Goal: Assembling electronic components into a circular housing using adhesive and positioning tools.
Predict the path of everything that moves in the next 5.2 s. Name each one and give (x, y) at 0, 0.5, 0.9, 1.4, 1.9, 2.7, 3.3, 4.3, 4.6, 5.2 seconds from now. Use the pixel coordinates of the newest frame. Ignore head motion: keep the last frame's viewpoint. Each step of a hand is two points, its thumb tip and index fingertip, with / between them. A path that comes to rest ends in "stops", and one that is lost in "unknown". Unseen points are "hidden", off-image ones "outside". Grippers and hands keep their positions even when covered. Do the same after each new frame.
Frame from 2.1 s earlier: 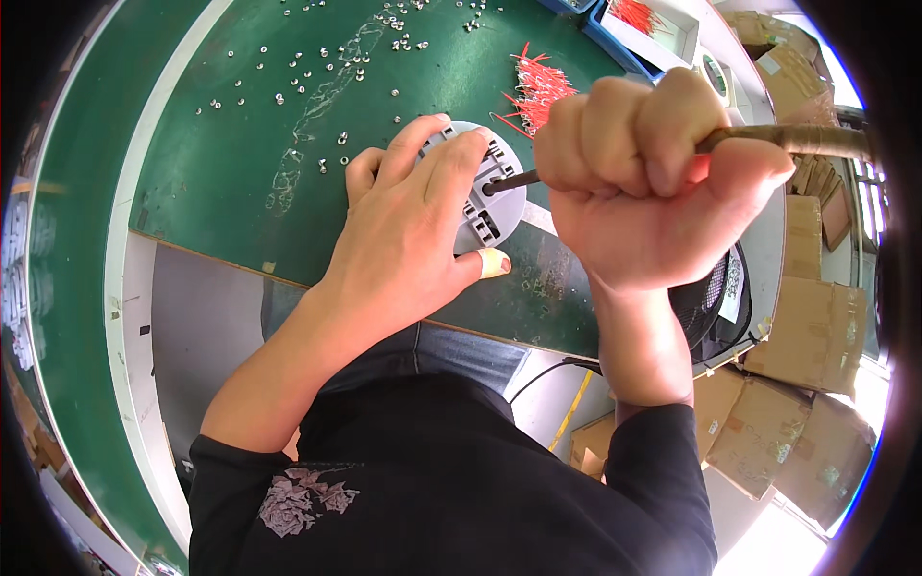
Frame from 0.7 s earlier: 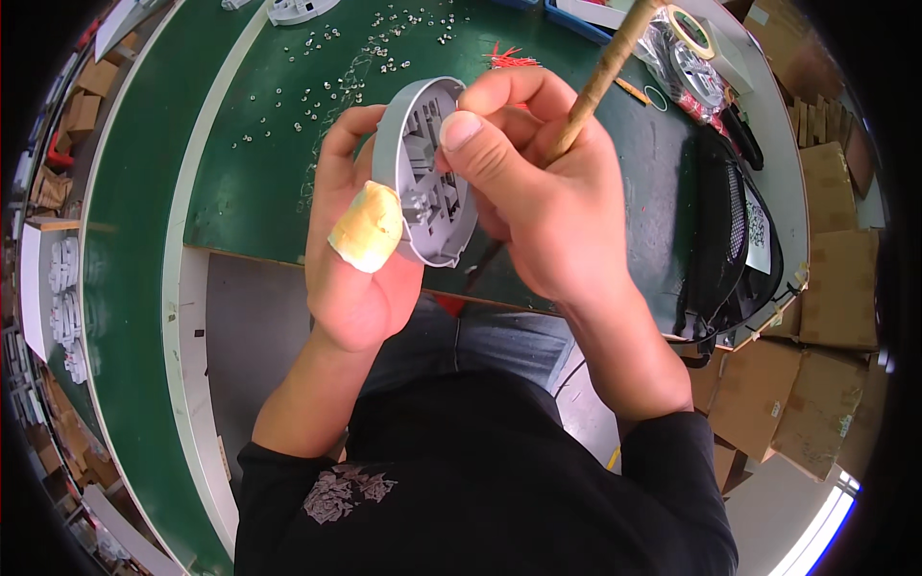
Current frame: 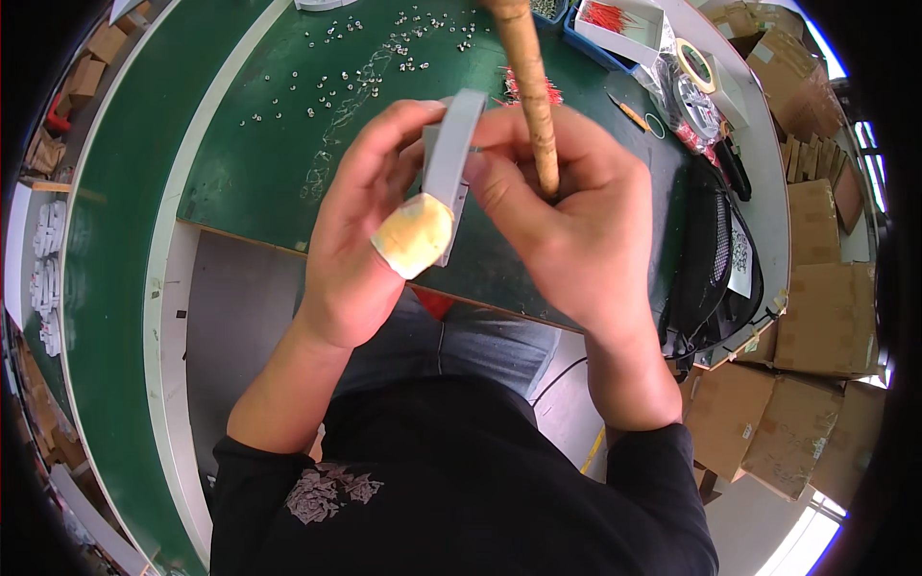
long metal nut driver with tape-wrapped handle: (546, 166) (501, 218) (516, 197) (502, 198) (530, 180) (510, 83) (611, 108) (582, 161) (583, 187) (578, 218)
round gray plastic housing: (451, 176) (435, 182) (431, 178) (428, 187) (444, 222) (97, 254) (92, 283) stops
round gray plastic housing: hidden hidden hidden (223, 20) (223, 20) (223, 20) (207, 26) (455, 182) (471, 198) (467, 191)
short red wire with ring terminal: hidden hidden hidden hidden hidden hidden hidden (493, 134) (493, 155) (503, 170)
left hand: (417, 198)/(416, 99) (367, 197)/(405, 99) (396, 207)/(395, 100) (369, 198)/(406, 107) (392, 220)/(424, 152) (87, 245)/(90, 226) (232, 37)/(218, 10) (437, 170)/(425, 94) (449, 202)/(444, 101) (452, 200)/(441, 97)
right hand: (476, 168)/(475, 151) (448, 184)/(455, 158) (456, 183)/(451, 148) (449, 187)/(451, 163) (457, 200)/(476, 190) (503, 101)/(513, 98) (590, 106)/(591, 115) (520, 139)/(542, 127) (522, 165)/(540, 152) (528, 186)/(540, 173)

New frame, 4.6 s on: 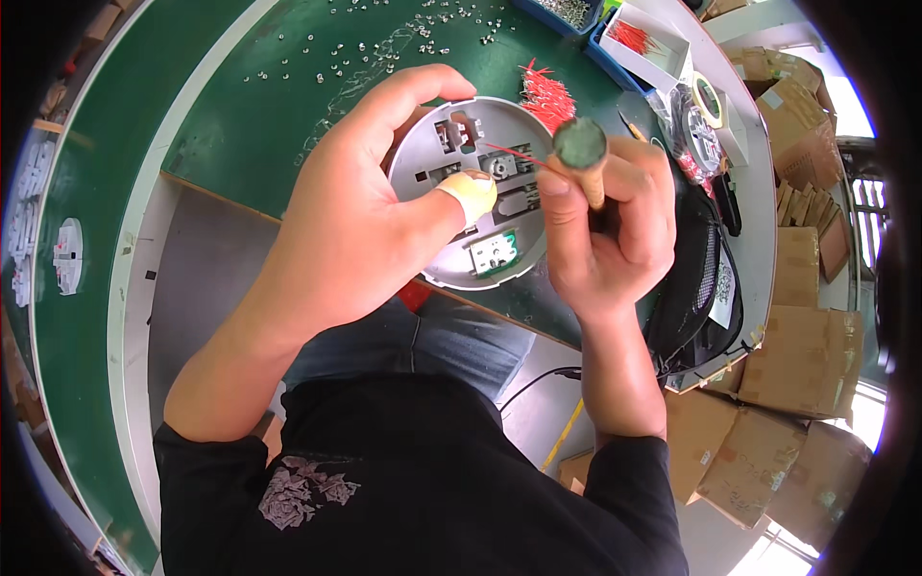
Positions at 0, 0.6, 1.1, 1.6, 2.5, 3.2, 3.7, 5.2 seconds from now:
long metal nut driver with tape-wrapped handle: (596, 199) (589, 229) (587, 188) (573, 244) (527, 231) (482, 211) (607, 37) (679, 150)
round gray plastic housing: (473, 193) (469, 185) (470, 179) (463, 153) (443, 178) (436, 134) (462, 181) (467, 171)
short red wire with ring terminal: (511, 153) (520, 169) (513, 167) (507, 166) (477, 161) (447, 125) (473, 144) (483, 140)
left hand: (459, 193)/(470, 89) (462, 192)/(469, 84) (481, 190)/(496, 101) (467, 160)/(477, 94) (434, 160)/(425, 90) (379, 117)/(377, 76) (488, 239)/(505, 221) (486, 207)/(457, 96)
right hand: (538, 167)/(561, 157) (541, 189)/(560, 178) (542, 154)/(559, 144) (539, 187)/(548, 174) (508, 193)/(510, 170) (489, 162)/(480, 140) outside/(650, 34) (793, 134)/(745, 171)

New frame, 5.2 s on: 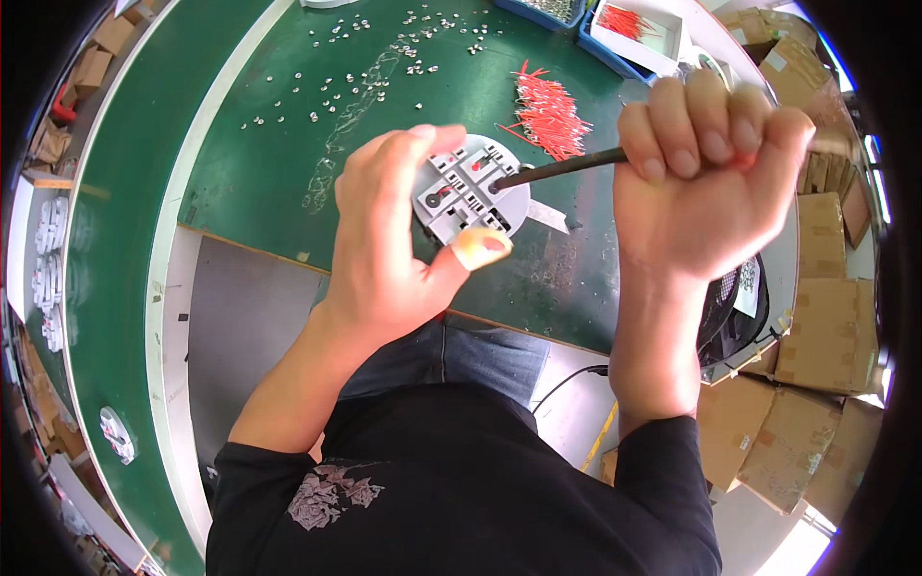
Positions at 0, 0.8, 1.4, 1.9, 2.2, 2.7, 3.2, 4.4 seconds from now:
long metal nut driver with tape-wrapped handle: (677, 151) (643, 137) (613, 105) (584, 82) (606, 102) (755, 158) (521, 147) (486, 183)
round gray plastic housing: (471, 192) (476, 183) (471, 185) (475, 186) (477, 185) (461, 171) (395, 182) (388, 172)
short red wire with ring terminal: (477, 166) hidden hidden hidden hidden hidden (423, 144) (403, 170)
left hand: (490, 229)/(441, 127) (508, 260)/(484, 137) (514, 248)/(484, 141) (517, 242)/(485, 143) (522, 238)/(486, 141) (505, 219)/(455, 113) (277, 135)/(409, 93) (310, 177)/(369, 104)
right hand: (797, 117)/(749, 168) (777, 119)/(694, 155) (730, 87)/(594, 140) (666, 51)/(566, 112) (682, 95)/(573, 137) unknown

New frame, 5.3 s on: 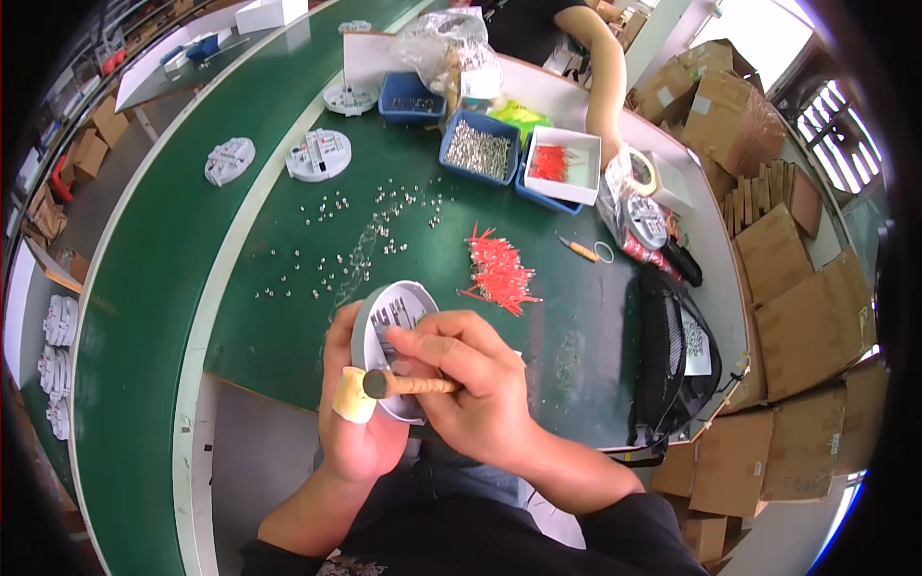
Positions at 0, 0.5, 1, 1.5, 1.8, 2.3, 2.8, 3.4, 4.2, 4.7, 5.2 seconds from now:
long metal nut driver with tape-wrapped handle: (454, 386) (458, 359) (541, 316) (527, 289) (488, 274) (478, 314) (497, 297) (499, 320) (500, 332) (485, 361) (534, 214)
round gray plastic housing: (399, 350) (392, 379) (142, 305) (135, 407) stops
round gray plastic housing: (229, 160) (229, 160) (229, 160) (207, 190) (200, 192) (166, 192) (302, 231) (411, 320) (409, 349) (410, 337) (457, 338)
short red wire with ring terminal: hidden hidden hidden hidden hidden hidden (447, 298) (448, 308) (443, 333) (426, 322) (461, 321)
left hand: (353, 376)/(372, 298) (368, 378)/(375, 338) (140, 310)/(149, 287) (201, 200)/(198, 167) (207, 208)/(206, 184) (167, 212)/(167, 180) (276, 232)/(264, 183) (411, 321)/(416, 268) (421, 333)/(410, 287) (383, 312)/(390, 275) (480, 393)/(486, 388)
right hand: (409, 360)/(403, 338) (402, 376)/(401, 358) (502, 322)/(509, 319) (506, 301)/(510, 291) (477, 293)/(485, 289) (483, 319)/(488, 315) (461, 319)/(456, 309) (464, 316)/(460, 302) (467, 353)/(459, 318) (466, 346)/(455, 318) (585, 151)/(564, 202)

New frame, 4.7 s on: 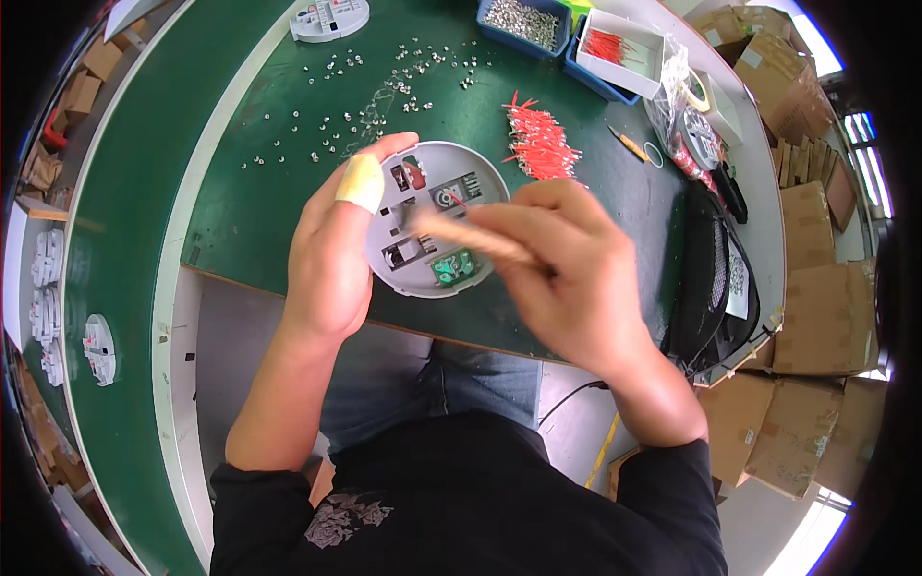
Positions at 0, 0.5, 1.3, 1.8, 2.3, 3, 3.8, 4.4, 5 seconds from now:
long metal nut driver with tape-wrapped handle: (530, 259) (604, 89) (610, 127) (610, 141) (628, 137) (689, 210) (640, 190) (602, 219) (591, 214)
round gray plastic housing: (435, 219) (488, 228) (469, 241) (469, 241) (467, 247) (459, 199) (481, 231) (498, 225) (489, 233)
short red wire with ring terminal: (457, 202) (495, 207) (477, 213) hidden hidden (440, 164) hidden hidden hidden
left hand: (400, 186)/(412, 142) (511, 298)/(518, 292) (431, 210)/(428, 187) (438, 212)/(437, 193) (472, 247)/(474, 203) (499, 249)/(453, 135) (511, 295)/(496, 195) (532, 287)/(517, 198) (527, 290)/(510, 200)
right hand: (507, 237)/(497, 198) (675, 33)/(645, 82) (724, 72)/(677, 145) (733, 90)/(687, 152) (769, 102)/(689, 127) (814, 210)/(781, 219) (742, 191)/(636, 230) (708, 212)/(620, 236) (679, 223)/(604, 232)

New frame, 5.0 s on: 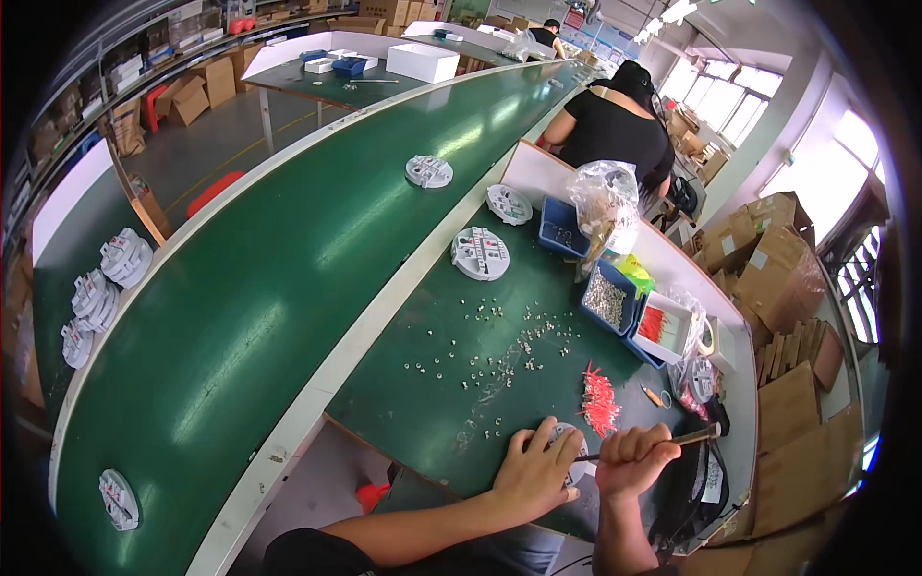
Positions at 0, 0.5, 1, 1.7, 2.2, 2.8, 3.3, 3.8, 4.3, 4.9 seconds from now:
long metal nut driver with tape-wrapped handle: (634, 451) (698, 442) (623, 443) (626, 455) (591, 464) (608, 464) (595, 477) (597, 477) (582, 474) (571, 477)
round gray plastic housing: (559, 454) (558, 455) (553, 442) (562, 459) (550, 460) (557, 463) (563, 466) (544, 482) (526, 474) (524, 472)
short red wire with ring terminal: hidden hidden (568, 416) (571, 455) (545, 449) (555, 444) (559, 455) (551, 478) (526, 473) hidden
left hand: (574, 490)/(579, 435) (575, 489)/(577, 427) (494, 411)/(565, 391) (543, 454)/(559, 402) (534, 473)/(535, 402) (556, 497)/(538, 406) (565, 503)/(544, 410) (512, 470)/(533, 431) (499, 471)/(524, 439) (501, 469)/(515, 423)
right hand: (678, 454)/(637, 459) (756, 442)/(705, 451) (597, 428)/(594, 418) (592, 446)/(592, 432) (560, 455)/(558, 439) (556, 459)/(570, 440) (557, 467)/(565, 454) (553, 484)/(559, 464) (549, 479)/(551, 464) (561, 483)/(559, 470)

